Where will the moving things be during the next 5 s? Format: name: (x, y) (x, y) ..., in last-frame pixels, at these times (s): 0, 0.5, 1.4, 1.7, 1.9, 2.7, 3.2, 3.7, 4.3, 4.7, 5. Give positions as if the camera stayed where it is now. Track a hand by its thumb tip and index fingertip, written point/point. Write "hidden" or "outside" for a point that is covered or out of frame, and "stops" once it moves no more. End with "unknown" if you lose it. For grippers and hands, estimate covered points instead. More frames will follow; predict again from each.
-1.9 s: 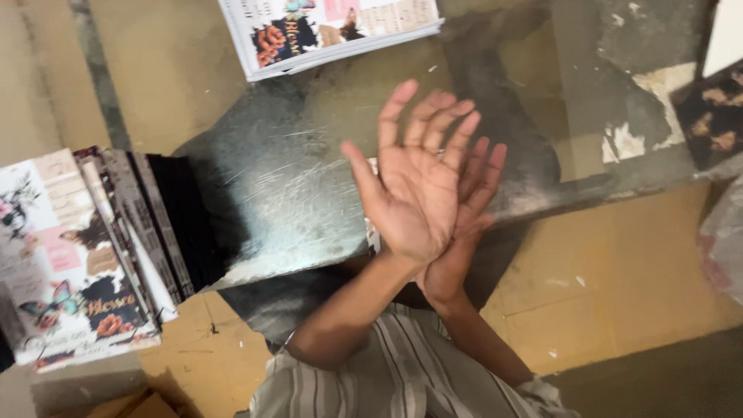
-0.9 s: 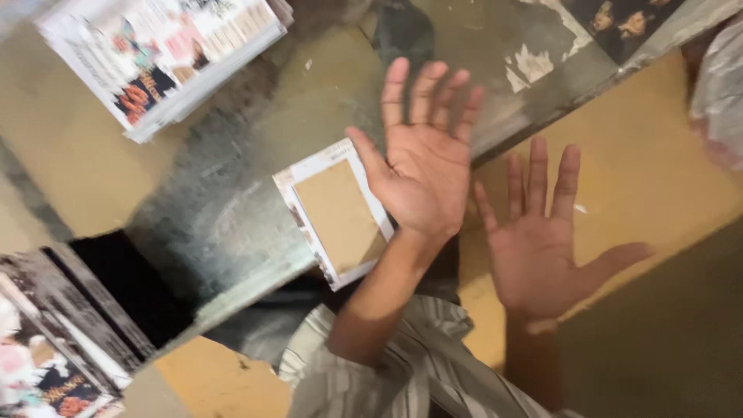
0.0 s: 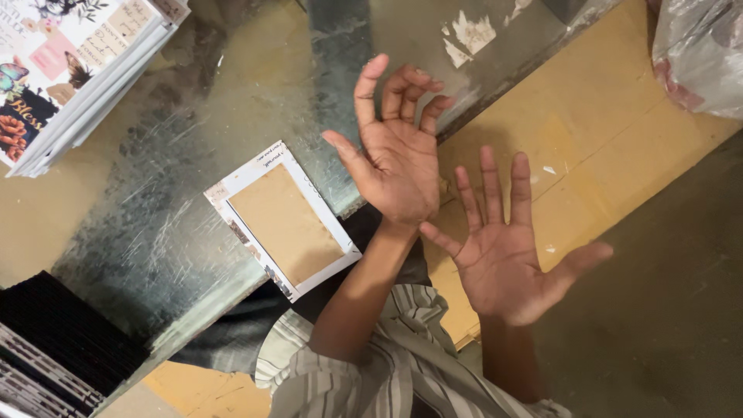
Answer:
left hand: (321, 138)/(389, 76) (336, 148)/(389, 82) (360, 153)/(401, 95) (368, 157)/(403, 98) (411, 165)/(439, 110) (488, 170)/(492, 125) (505, 161)/(496, 118) (527, 184)/(501, 124) (510, 190)/(514, 138) (514, 184)/(522, 152) (479, 165)/(496, 130)
right hand: (610, 255)/(518, 159) (615, 253)/(518, 158) (607, 240)/(506, 156) (604, 241)/(506, 159) (614, 237)/(507, 154) (569, 185)/(537, 124) (589, 184)/(545, 122) (544, 177)/(509, 127) (539, 188)/(501, 147) (572, 207)/(519, 153) (501, 184)/(479, 132)

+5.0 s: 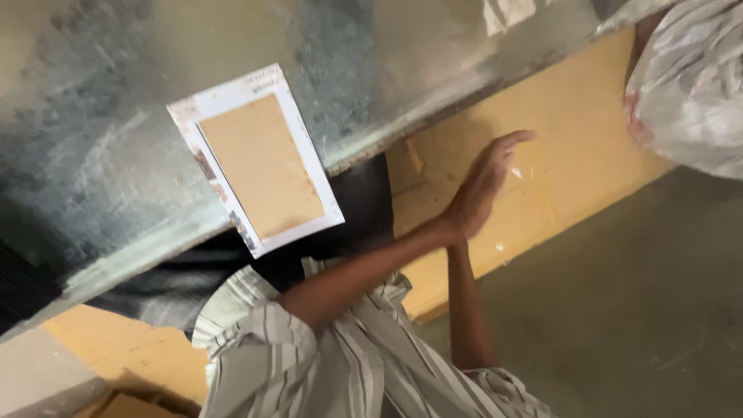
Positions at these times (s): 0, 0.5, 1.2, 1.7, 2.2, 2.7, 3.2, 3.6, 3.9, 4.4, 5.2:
cardboard cover wrapped in butterfly-print paper: (259, 165) (259, 165) (313, 208) (246, 132) (251, 121) (223, 133) (217, 138) (209, 138) (228, 129) (228, 133) outside
left hand: (499, 170)/(520, 141) (548, 209)/(571, 149) (264, 204)/(266, 144) (142, 64)/(202, 76) (156, 33)/(184, 47) (172, 67)/(167, 30) (199, 106)/(202, 56) (174, 86)/(182, 50) outside outside outside
right hand: (519, 196)/(506, 137) (477, 185)/(462, 161) (357, 203)/(371, 175) (329, 66)/(313, 67) (308, 18)/(298, 38) (266, 62)/(263, 38) (246, 135)/(230, 38) (242, 135)/(218, 60) (253, 133)/(245, 70) (259, 131)/(323, 32) (263, 142)/(335, 46)

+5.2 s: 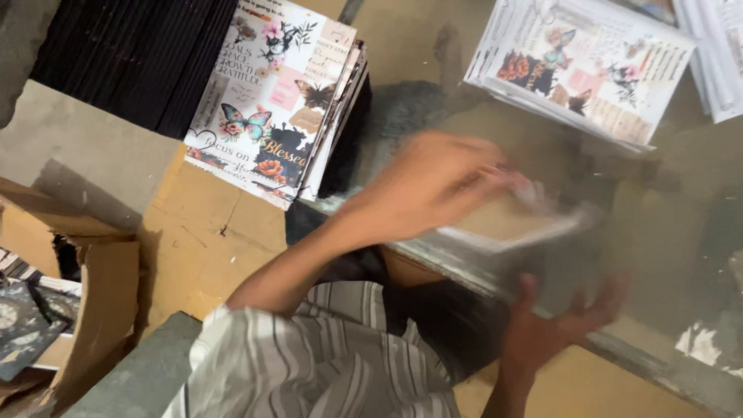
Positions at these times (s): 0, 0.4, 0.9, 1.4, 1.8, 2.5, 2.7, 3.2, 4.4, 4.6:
cardboard cover wrapped in butterfly-print paper: (502, 216) (307, 107) stops
cardboard cover wrapped in butterfly-print paper: (586, 70) (586, 70) (586, 70) (586, 70) (586, 70) (586, 70) (619, 80) outside (596, 218) (597, 221)
left hand: (506, 185)/(509, 180) (274, 145)/(226, 119) (343, 284)/(338, 180) (513, 190)/(577, 189) (490, 163)/(557, 158) (620, 188)/(641, 152) (671, 180)/(687, 158) outside (585, 296)/(588, 292) (583, 292)/(584, 289)
right hand: (514, 276)/(610, 282) (541, 289)/(547, 247) (681, 303)/(623, 203) (706, 374)/(648, 268) (638, 349)/(618, 256) (526, 283)/(600, 277) (545, 287)/(593, 291) (586, 330)/(638, 341) (570, 300)/(611, 298) (576, 306)/(601, 307)

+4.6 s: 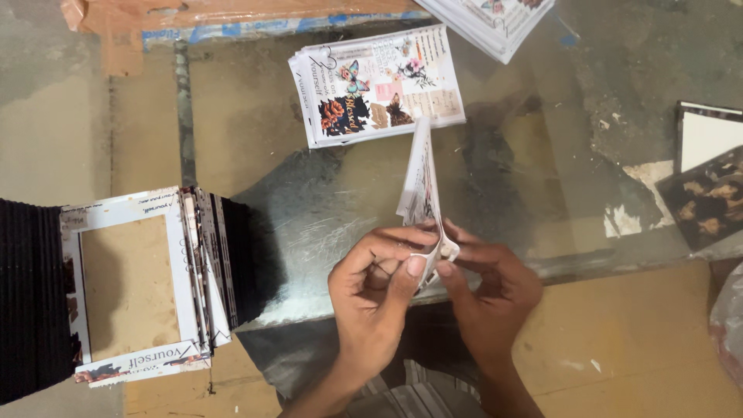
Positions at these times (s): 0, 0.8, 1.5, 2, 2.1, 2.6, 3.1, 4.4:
cardboard cover wrapped in butterfly-print paper: (416, 192) (247, 263) (427, 299) (424, 242) (424, 245) (419, 242) (426, 239) (437, 235)
cardboard cover with butterfly-print paper: (431, 192) (447, 69) (385, 71) stops
left hand: (415, 260)/(415, 257) (97, 396)/(120, 349) (401, 285)/(421, 219) (390, 225)/(418, 196) (393, 227)/(414, 198) (376, 234)/(387, 216) (405, 206)/(385, 207) (410, 227)/(426, 199)
right hand: (442, 264)/(457, 251) (545, 135)/(502, 106) (465, 290)/(464, 269) (451, 217)/(444, 199) (455, 223)/(444, 204) (441, 246)/(458, 204) (416, 261)/(484, 187) (456, 224)/(451, 211)

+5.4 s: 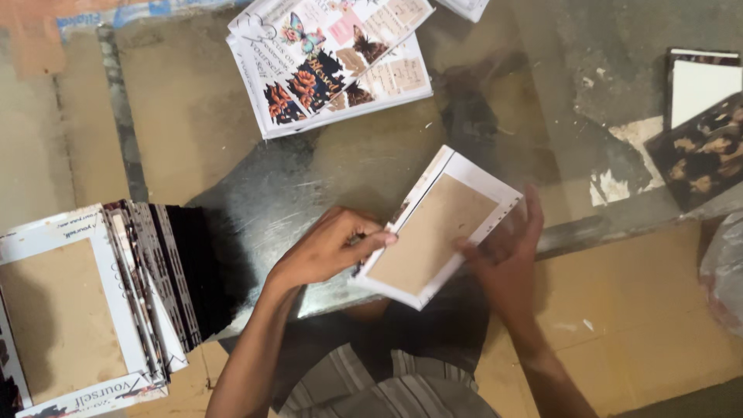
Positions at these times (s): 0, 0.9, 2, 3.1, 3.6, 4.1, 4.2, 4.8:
cardboard cover wrapped in butterfly-print paper: (437, 230) (422, 244) (421, 250) (419, 245) (416, 245) (427, 238) (420, 230) (434, 240)
left hand: (394, 236)/(378, 249) (387, 183)/(400, 194) (381, 204)/(384, 185) (417, 122)/(426, 107) (475, 145)/(495, 115) (439, 179)/(407, 175) (423, 168)/(404, 162) (394, 286)/(397, 245)
right hand: (458, 241)/(510, 191) (477, 186)/(454, 202) (440, 199)/(442, 188) (426, 235)/(431, 202) (420, 234)/(495, 174) (434, 241)/(511, 161) (439, 232)/(523, 155) (495, 187)/(483, 206)

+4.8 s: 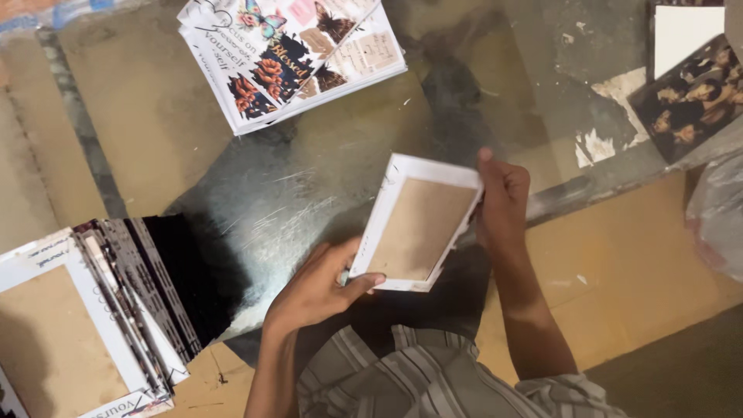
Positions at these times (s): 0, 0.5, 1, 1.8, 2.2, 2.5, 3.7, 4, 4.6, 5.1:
cardboard cover wrapped in butterfly-print paper: (418, 225) (384, 210) (397, 215) (398, 232) (396, 235) (395, 230) (390, 241) (392, 233) (395, 240) (393, 188)
left hand: (380, 277)/(381, 234) (328, 187)/(356, 198) (349, 188)/(366, 195) (358, 192)/(367, 209) (357, 194)/(372, 200) (354, 187)/(369, 193) (364, 204)/(362, 170) (400, 141)/(417, 112) (431, 135)/(447, 108) (380, 179)/(354, 147)
right hand: (476, 164)/(466, 184) (450, 168)/(431, 182) (451, 168)/(436, 175) (447, 167)/(433, 184) (432, 178)/(426, 187) (442, 193)/(424, 181) (407, 229)/(393, 181) (411, 221)/(407, 181) (405, 219)/(458, 143) (403, 231)/(429, 138)

